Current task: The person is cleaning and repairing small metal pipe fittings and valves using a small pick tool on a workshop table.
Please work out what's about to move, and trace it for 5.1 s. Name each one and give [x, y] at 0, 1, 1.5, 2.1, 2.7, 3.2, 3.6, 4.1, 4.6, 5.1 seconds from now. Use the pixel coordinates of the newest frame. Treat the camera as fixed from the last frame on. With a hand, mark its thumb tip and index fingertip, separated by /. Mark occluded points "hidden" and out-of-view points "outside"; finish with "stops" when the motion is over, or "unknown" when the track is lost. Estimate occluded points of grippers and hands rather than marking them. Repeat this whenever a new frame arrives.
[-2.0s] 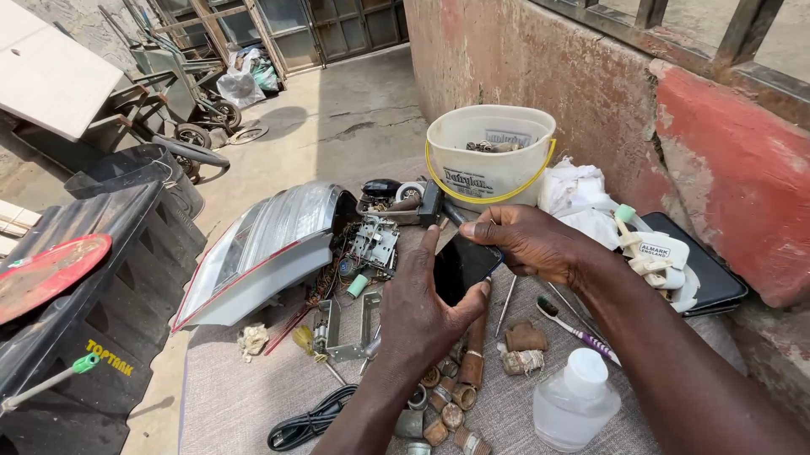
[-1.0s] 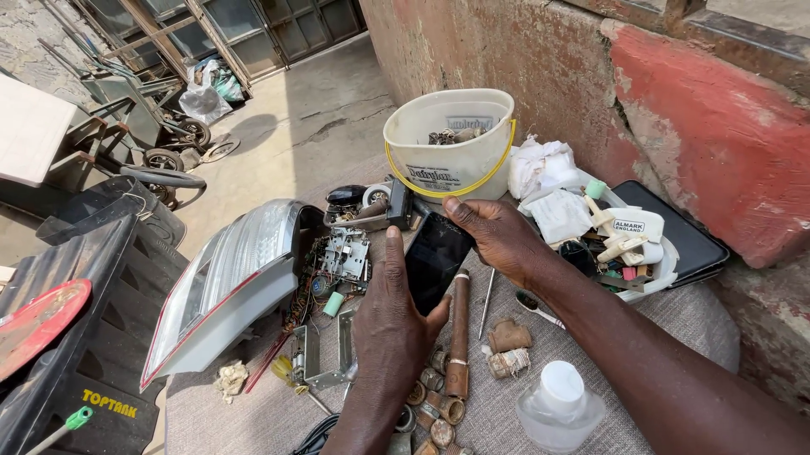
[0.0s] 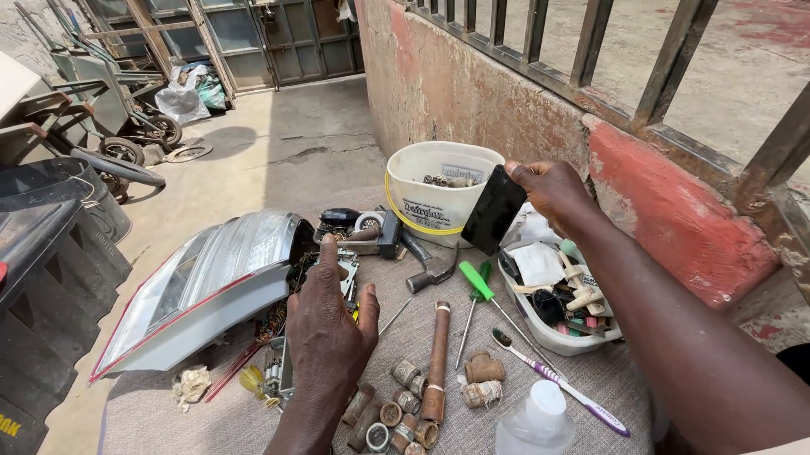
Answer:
black smartphone: [494, 210] [497, 228] stops
clear plastic bottle with white cap: [535, 427] [535, 427] [535, 427] [496, 338] [401, 314] [410, 302] [410, 302] [400, 296] [415, 293] [421, 299]
small threaded metal pipe fitting: hidden hidden hidden outside outside [490, 439] [477, 407] [465, 401] [462, 398] [466, 416]
left hand: [367, 289]/[325, 237] [384, 303]/[369, 259] [408, 344]/[404, 306] outside outside outside/[486, 419] [486, 425]/[475, 397] [470, 424]/[461, 388] [470, 418]/[461, 389] [464, 433]/[466, 407]
right hand: [506, 164]/[509, 175] [697, 184]/[647, 180] [598, 447]/[538, 384] [488, 374]/[513, 379] [397, 347]/[410, 320] [521, 374]/[493, 364] [487, 325]/[484, 343] [382, 261]/[392, 251] [405, 245]/[411, 239] [506, 314]/[485, 313]

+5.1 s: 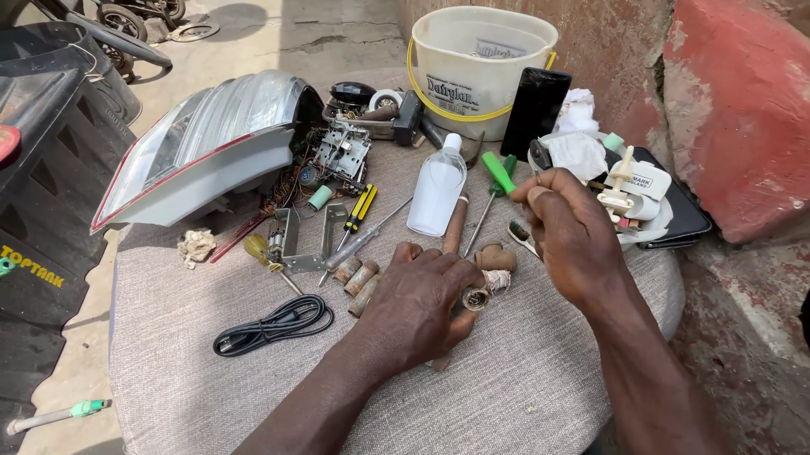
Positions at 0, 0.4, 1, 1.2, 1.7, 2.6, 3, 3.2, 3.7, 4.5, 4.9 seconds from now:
small threaded metal pipe fitting: [475, 298] [494, 327] [506, 323] [510, 322] [506, 324] [508, 324] [509, 324] [505, 325] [506, 327] [504, 328] [502, 321]
thin brass pick tool: [538, 181] [546, 323] [561, 340] [555, 332] [529, 325] [524, 331] hidden hidden hidden hidden hidden
left hand: [471, 313]/[477, 289] [498, 338]/[494, 319] [507, 333]/[512, 316] [509, 340]/[514, 319] [513, 342]/[523, 321] [507, 342]/[512, 319] [505, 338]/[505, 320] [509, 341]/[507, 322] [505, 339]/[504, 321] [505, 341]/[512, 321] [509, 339]/[510, 314]
right hand: [538, 197]/[513, 196] [544, 331]/[534, 314] [564, 346]/[546, 333] [569, 331]/[544, 325] [537, 335]/[528, 314] [533, 339]/[522, 329] [534, 329]/[528, 323] [527, 337]/[520, 331] [543, 340]/[522, 323] [529, 323]/[522, 318] [527, 329]/[521, 325]

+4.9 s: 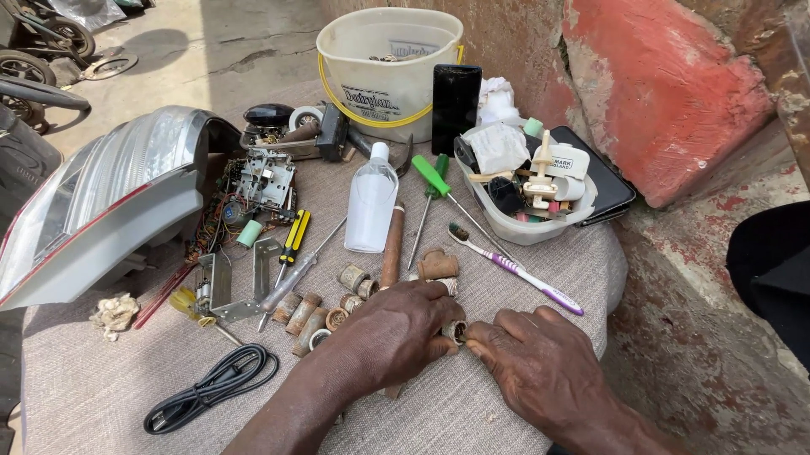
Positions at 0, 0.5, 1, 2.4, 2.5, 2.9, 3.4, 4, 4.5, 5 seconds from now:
right hand: [474, 339]/[470, 334] [483, 332]/[472, 332] [475, 329]/[476, 330] [484, 345]/[470, 327] [479, 360]/[466, 346] [478, 350]/[465, 331] [478, 349]/[466, 337] [484, 342]/[473, 326] [471, 351]/[459, 338] [473, 352]/[466, 340]

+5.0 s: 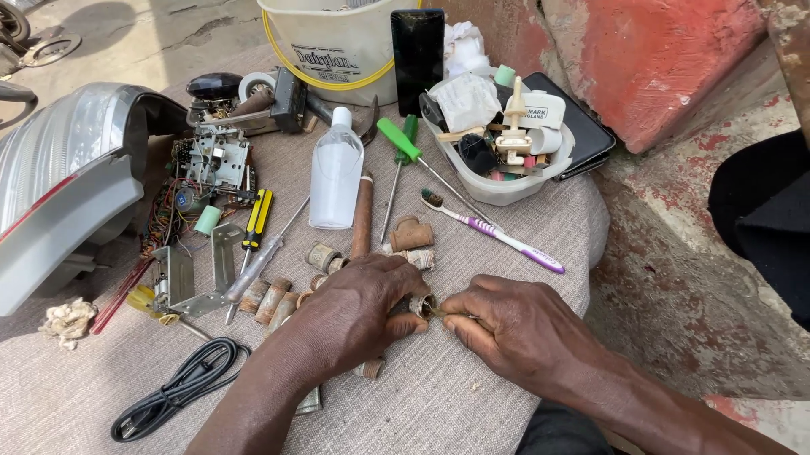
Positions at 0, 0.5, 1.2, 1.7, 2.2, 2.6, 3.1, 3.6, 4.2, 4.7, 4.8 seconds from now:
right hand: [450, 324]/[443, 312] [456, 322]/[442, 308] [451, 321]/[440, 309] [450, 311]/[438, 304] [451, 323]/[437, 315] [434, 301]/[435, 295] [450, 316]/[430, 303] [447, 307]/[426, 298] [454, 305]/[437, 295] [447, 287]/[435, 284] [451, 303]/[439, 298]

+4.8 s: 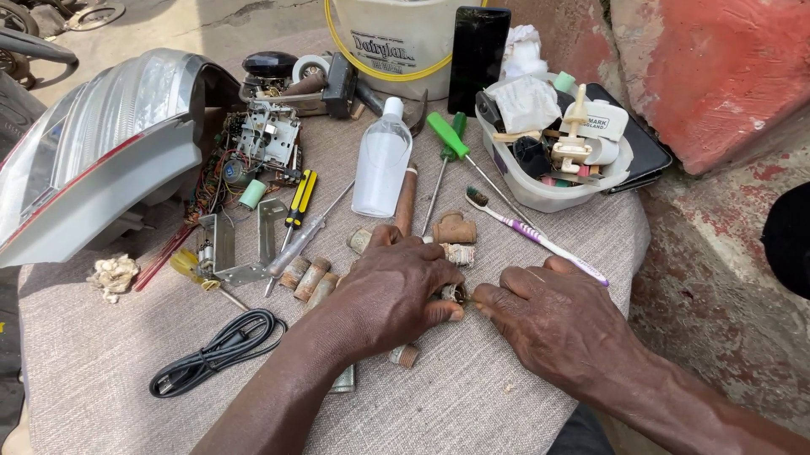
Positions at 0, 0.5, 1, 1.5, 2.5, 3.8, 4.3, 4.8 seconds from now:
small threaded metal pipe fitting: [453, 293] [455, 298] [454, 294] [445, 289] [458, 301] [449, 308] [453, 312] [454, 315]
left hand: [467, 318]/[463, 287] [468, 323]/[460, 298] [470, 318]/[479, 288] [454, 311]/[457, 282] [467, 330]/[458, 298] [448, 333]/[470, 287] [450, 335]/[452, 305] [452, 339]/[454, 309]
right hand: [493, 303]/[482, 297] [496, 307]/[481, 302] [477, 290]/[464, 280] [497, 300]/[483, 289] [490, 315]/[477, 301] [471, 316]/[464, 314] [482, 302]/[479, 298] [488, 314]/[480, 304]

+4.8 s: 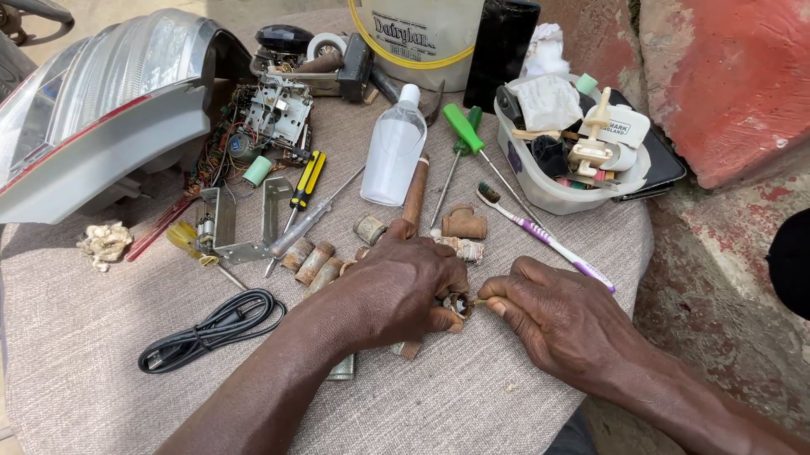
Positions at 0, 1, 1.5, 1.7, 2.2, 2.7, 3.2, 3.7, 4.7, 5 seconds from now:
small threaded metal pipe fitting: [457, 305] [466, 292] [468, 293] stops
thin brass pick tool: [481, 301] [503, 292] [503, 302] [505, 301] [502, 304] [516, 302] [513, 301] [510, 299] [507, 297] [516, 288]
left hand: [453, 329]/[456, 299] [470, 318]/[461, 284] [471, 321]/[463, 284] [469, 318]/[468, 288] [478, 319]/[476, 286] [478, 320]/[471, 290] [478, 321]/[473, 289] [478, 318]/[471, 290] [480, 314]/[483, 279] [481, 318]/[476, 291]
right hand: [494, 306]/[485, 295] [507, 299]/[507, 297] [502, 310]/[504, 305] [502, 306]/[502, 305] [497, 309]/[495, 305] [506, 308]/[505, 309] [505, 308]/[505, 306] [502, 306]/[500, 300] [499, 303]/[498, 299] [507, 293]/[502, 289]

